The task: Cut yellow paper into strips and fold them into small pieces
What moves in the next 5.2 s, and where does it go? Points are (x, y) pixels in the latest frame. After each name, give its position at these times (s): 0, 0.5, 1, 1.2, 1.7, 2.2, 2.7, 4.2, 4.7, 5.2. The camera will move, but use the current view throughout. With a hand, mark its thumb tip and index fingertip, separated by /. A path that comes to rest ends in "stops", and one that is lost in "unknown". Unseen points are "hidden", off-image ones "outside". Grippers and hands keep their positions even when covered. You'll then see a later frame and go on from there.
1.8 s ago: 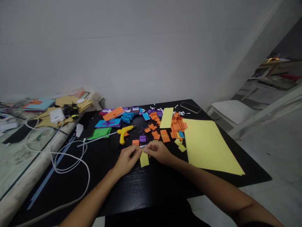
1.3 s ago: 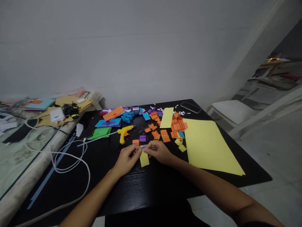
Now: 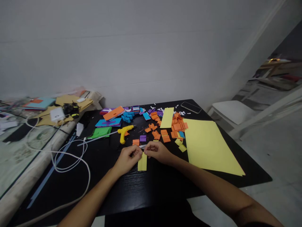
yellow paper strip: (143, 162) (144, 166) (144, 166) (143, 166) (141, 163) (142, 161) (143, 164) (147, 167) (145, 167) (143, 162)
right hand: (144, 153)/(146, 152) (143, 157)/(146, 156) (143, 157)/(146, 157) (144, 156)/(146, 156) (146, 154)/(147, 154) (144, 153)/(146, 151) (143, 156)/(145, 156) (144, 158)/(145, 158) (148, 157)/(148, 158) (146, 152)/(147, 153)

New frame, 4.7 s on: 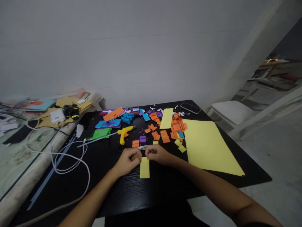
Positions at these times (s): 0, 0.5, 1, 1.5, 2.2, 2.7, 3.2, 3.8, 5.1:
yellow paper strip: (145, 168) (143, 163) (146, 167) (143, 165) (145, 168) (140, 163) (143, 166) stops
left hand: (140, 158)/(140, 161) (137, 154)/(137, 158) (140, 158)/(140, 161) (137, 155)/(137, 159) (139, 157)/(140, 161) (135, 153)/(135, 157) (138, 155)/(139, 159) stops

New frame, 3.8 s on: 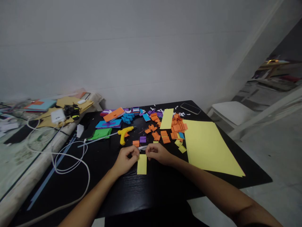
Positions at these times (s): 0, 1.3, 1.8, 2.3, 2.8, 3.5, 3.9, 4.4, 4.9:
right hand: (146, 156)/(147, 156) (148, 155)/(148, 156) (148, 155)/(148, 156) (148, 155)/(148, 155) (148, 155)/(148, 156) (148, 155)/(148, 156) (146, 155)/(148, 155) (143, 157)/(147, 156) (145, 155)/(143, 151)

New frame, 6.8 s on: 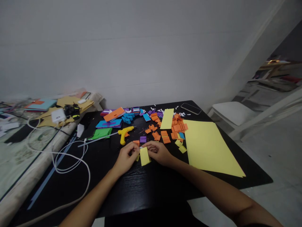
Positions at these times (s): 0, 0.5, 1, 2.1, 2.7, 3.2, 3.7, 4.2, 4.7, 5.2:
yellow paper strip: (145, 156) (145, 164) (142, 164) (139, 159) (145, 165) (140, 158) (144, 163) (146, 163) (149, 153) (146, 156)
left hand: (139, 148)/(138, 153) (140, 154)/(140, 158) (139, 154)/(139, 158) (136, 150)/(136, 154) (142, 154)/(142, 158) (136, 149)/(136, 153) (140, 153)/(141, 156) (139, 155)/(140, 158) (135, 152)/(136, 155) (141, 154)/(143, 149)
right hand: (144, 153)/(142, 148) (147, 153)/(145, 155) (144, 156)/(146, 156) (147, 153)/(149, 153) (145, 156)/(146, 156) (147, 148)/(148, 149) (144, 154)/(146, 155) (144, 154)/(146, 155) (148, 146)/(150, 147) (145, 148)/(147, 149)

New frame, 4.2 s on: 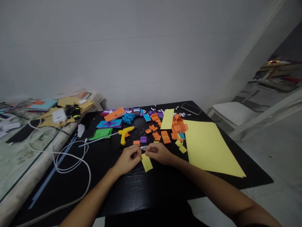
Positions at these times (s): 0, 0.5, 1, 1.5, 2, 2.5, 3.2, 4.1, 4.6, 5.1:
yellow paper strip: (147, 163) (150, 153) (146, 156) (146, 156) (145, 154) (144, 153) (142, 149) (143, 152) (143, 146) (143, 140)
left hand: (140, 155)/(140, 158) (136, 152)/(136, 155) (142, 154)/(144, 149) (141, 153)/(144, 149) (140, 153)/(145, 149) (139, 152)/(143, 149) (140, 148)/(139, 147) (141, 150)/(143, 150) stops
right hand: (145, 154)/(147, 155) (149, 146)/(151, 147) (146, 148)/(147, 149) (146, 147)/(147, 149) (147, 152)/(145, 146) (147, 153)/(144, 148) (146, 154)/(142, 146) (146, 152)/(145, 148) (146, 151)/(143, 148) (145, 150)/(146, 149)

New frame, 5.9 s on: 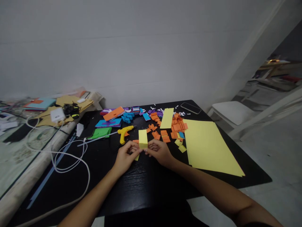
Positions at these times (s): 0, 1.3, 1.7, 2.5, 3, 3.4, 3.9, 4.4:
yellow paper strip: (143, 139) (144, 142) (145, 146) (144, 146) (143, 148) (142, 148) (144, 154) (143, 148)
left hand: (142, 150)/(139, 149) (144, 151)/(141, 145) (139, 146)/(141, 150) (140, 147)/(144, 146) (141, 151)/(142, 149) (141, 150)/(140, 148) (140, 150)/(141, 150) (140, 149)/(139, 146)

